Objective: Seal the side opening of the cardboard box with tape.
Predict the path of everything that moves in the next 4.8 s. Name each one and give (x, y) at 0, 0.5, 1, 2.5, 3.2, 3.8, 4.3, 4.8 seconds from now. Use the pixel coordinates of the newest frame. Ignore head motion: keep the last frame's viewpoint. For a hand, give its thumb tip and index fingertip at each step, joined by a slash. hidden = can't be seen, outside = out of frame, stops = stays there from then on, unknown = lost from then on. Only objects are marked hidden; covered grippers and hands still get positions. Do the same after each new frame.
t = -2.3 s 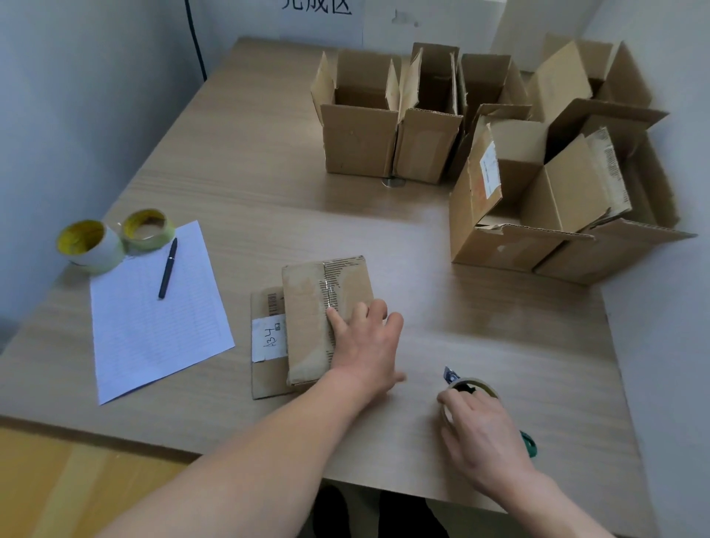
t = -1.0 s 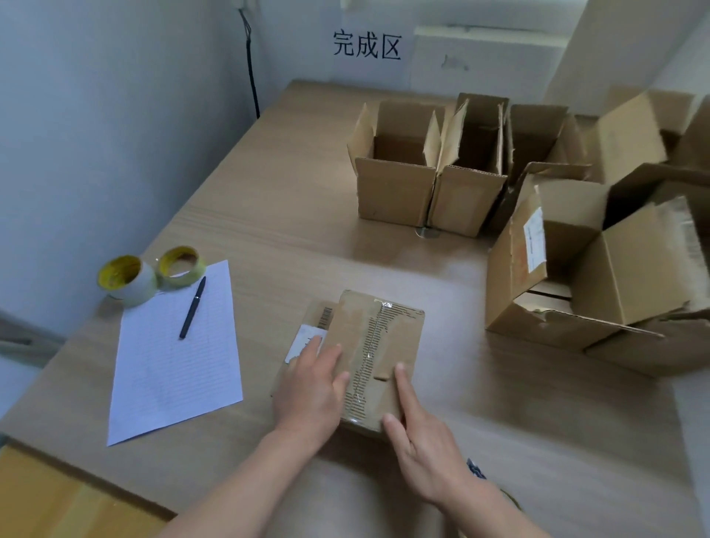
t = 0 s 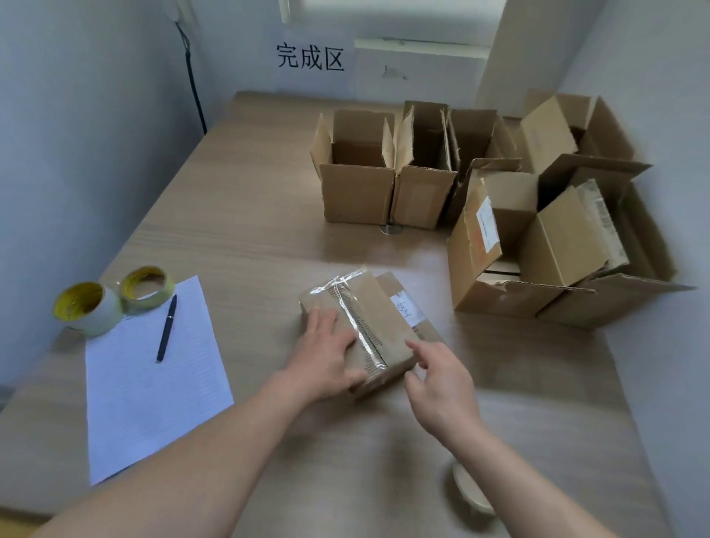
cardboard box with torn seam and white label: (361, 327) (353, 326) (357, 326) (352, 325) (352, 325) (352, 325) (352, 318) (349, 319)
clear tape roll with yellow core: (474, 488) (474, 488) (480, 480) (445, 471) (411, 361) (411, 352) (414, 352) (425, 356)
left hand: (368, 372)/(359, 337) (351, 394)/(372, 347) (337, 387)/(369, 341) (341, 414)/(353, 432) (296, 369)/(306, 363) (313, 359)/(284, 315) (377, 379)/(400, 330) (397, 384)/(393, 354)
right hand: (413, 375)/(404, 341) (401, 407)/(390, 365) (519, 530)/(500, 512) (423, 455)/(393, 409) (390, 382)/(389, 355) (395, 370)/(400, 358) (396, 371)/(396, 356) (428, 381)/(439, 385)

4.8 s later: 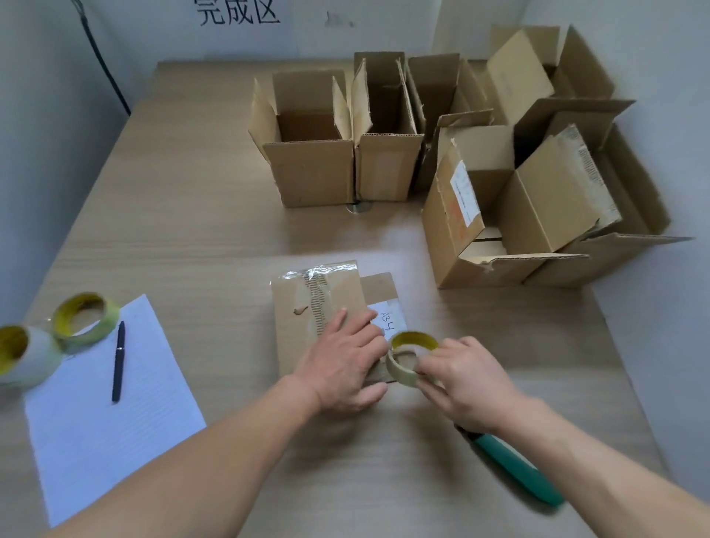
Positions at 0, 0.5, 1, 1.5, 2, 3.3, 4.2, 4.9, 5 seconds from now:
cardboard box with torn seam and white label: (324, 322) (321, 324) (322, 327) (322, 327) (322, 327) (315, 336) (317, 338) (316, 347) (313, 347)
clear tape roll with yellow core: (413, 357) (417, 340) (426, 336) (425, 336) (426, 338) (409, 353) (452, 408) (450, 428) (450, 428)
green utility knife: (513, 464) (513, 464) (496, 444) (429, 419) (424, 412) (429, 415) stops
left hand: (386, 387)/(378, 354) (397, 347)/(407, 346) (404, 363)/(407, 357) (409, 365)/(408, 353) (411, 360)/(408, 351) (389, 377)/(385, 344) (390, 365)/(387, 343) (297, 376)/(264, 350) (304, 374)/(266, 347)
right hand: (419, 378)/(431, 380) (428, 372)/(433, 356) (499, 464)/(491, 443) (428, 427)/(416, 404) (422, 425)/(412, 396) (412, 356)/(396, 345) (445, 445)/(450, 445) (403, 413)/(411, 374) (371, 371)/(378, 333)

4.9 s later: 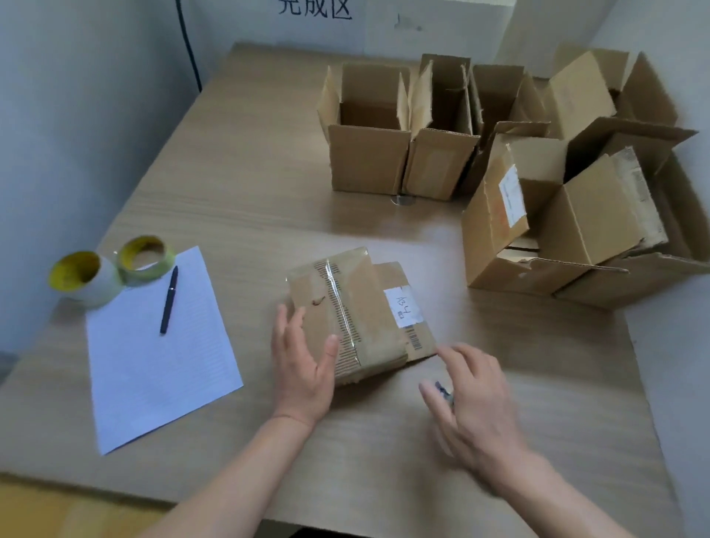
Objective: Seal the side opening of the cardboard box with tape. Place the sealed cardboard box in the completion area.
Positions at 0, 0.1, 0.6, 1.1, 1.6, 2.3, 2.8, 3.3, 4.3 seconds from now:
cardboard box with torn seam and white label: (349, 315) (345, 314) (345, 311) (349, 311) (348, 309) (351, 311) (347, 278) (378, 267) (443, 197)
left hand: (333, 333)/(302, 309) (339, 332)/(304, 307) (363, 342)/(321, 313) (361, 343)/(337, 312) (359, 345)/(340, 316) (331, 277)/(294, 254) (279, 196)/(299, 237) (368, 280)/(320, 270) (413, 217)/(417, 217)
right hand: (424, 383)/(435, 353) (401, 340)/(409, 311) (376, 337)/(380, 305) (364, 328)/(376, 302) (326, 262)/(344, 264) (362, 244)/(362, 240) (403, 218)/(373, 250) (418, 263)/(417, 278) (460, 238)/(469, 235)

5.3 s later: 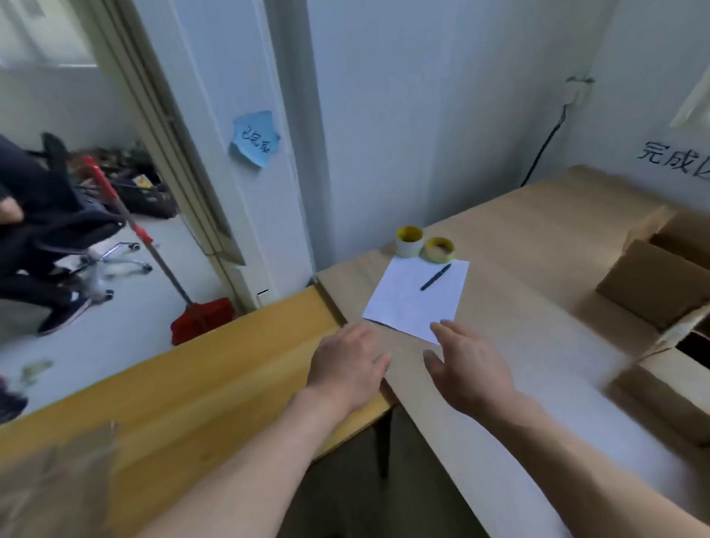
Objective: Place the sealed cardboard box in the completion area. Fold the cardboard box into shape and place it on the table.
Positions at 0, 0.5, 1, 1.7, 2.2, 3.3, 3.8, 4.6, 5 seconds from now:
small cardboard box with numbered label: (33, 512) (33, 512) outside outside (52, 460) (171, 448) (199, 448) (454, 404) (502, 444)
left hand: (388, 348)/(378, 336) (153, 430)/(153, 410) outside outside outside (124, 441)/(93, 409) (158, 438)/(141, 444) (441, 367)/(430, 362) (488, 403)/(482, 404)
right hand: (429, 346)/(433, 327) (194, 409)/(209, 379) outside/(1, 508) outside (25, 442)/(32, 437) (164, 454)/(189, 458) (196, 443)/(207, 393) (478, 400)/(493, 381) (528, 442)/(546, 431)

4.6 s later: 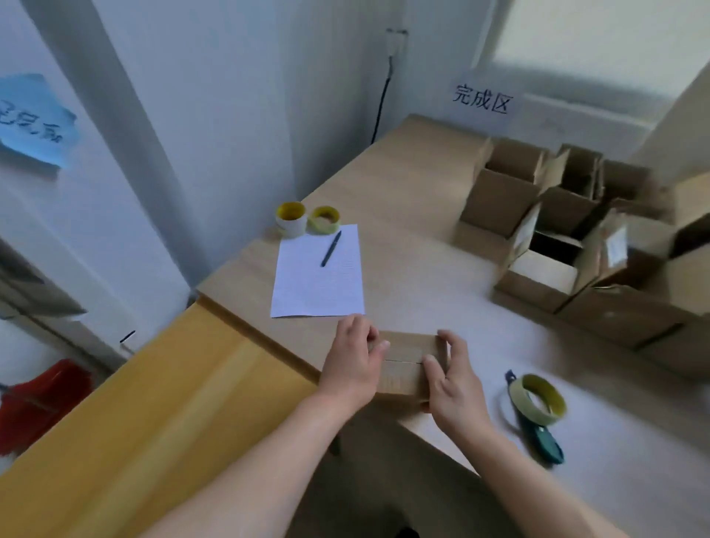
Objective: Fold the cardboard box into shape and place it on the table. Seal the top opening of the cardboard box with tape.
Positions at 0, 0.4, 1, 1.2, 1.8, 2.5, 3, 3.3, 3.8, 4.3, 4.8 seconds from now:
clear tape roll with yellow core: (538, 399) (538, 399) (538, 399) (538, 399) (543, 387) (460, 338) (458, 338) (458, 336) (453, 334) (447, 336) (438, 334)
small cardboard box with numbered label: (405, 366) (442, 384) (444, 370) (436, 363) (440, 362) (428, 372) stops
left hand: (385, 337)/(374, 336) (428, 349)/(424, 353) (452, 363)/(439, 346) (442, 392)/(441, 366) (458, 369)/(460, 340) (442, 317)/(452, 304) (455, 318)/(464, 319) (457, 316)/(463, 313) (435, 310)/(441, 315) (404, 313)/(409, 318) (398, 322)/(404, 327)
right hand: (426, 353)/(433, 330) (469, 368)/(478, 353) (470, 355)/(482, 347) (474, 352)/(484, 343) (550, 408)/(546, 405) (479, 334)/(476, 347) (474, 331)/(471, 344) (473, 329)/(469, 341) (449, 344)/(464, 340) (467, 346)/(464, 333) (450, 343)/(457, 334)

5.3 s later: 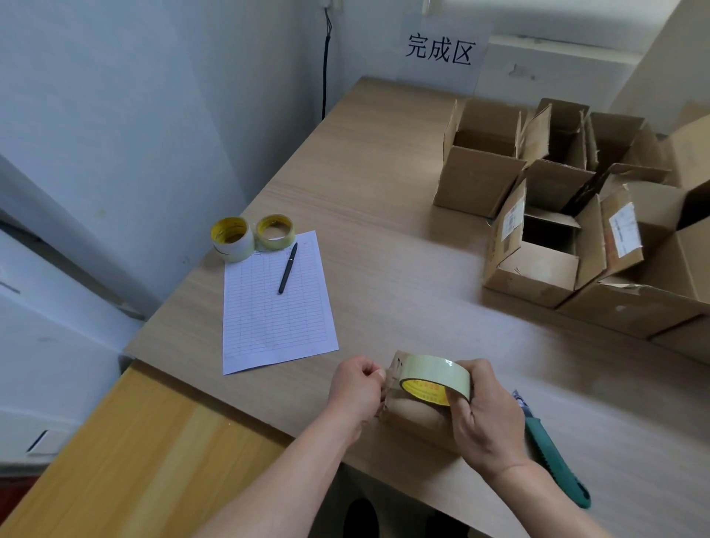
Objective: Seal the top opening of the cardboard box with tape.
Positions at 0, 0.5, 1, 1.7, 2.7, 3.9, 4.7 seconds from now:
clear tape roll with yellow core: (435, 379) (432, 383) (450, 386) (519, 433) hidden (449, 426) (445, 430)
small cardboard box with numbered label: (419, 410) (416, 412) (443, 423) (442, 405) (455, 379) (473, 353) (466, 351)
left hand: (375, 371)/(384, 379) (380, 368)/(377, 335) (398, 360)/(415, 353) (406, 357)/(421, 354) (473, 379)/(445, 332) (476, 364)/(441, 332) (451, 404)/(456, 407)
right hand: (451, 388)/(452, 374) (443, 397)/(449, 374) (466, 405)/(472, 400) (507, 414)/(535, 426) (461, 425)/(498, 404) (476, 369)/(495, 400) (474, 361)/(493, 388)

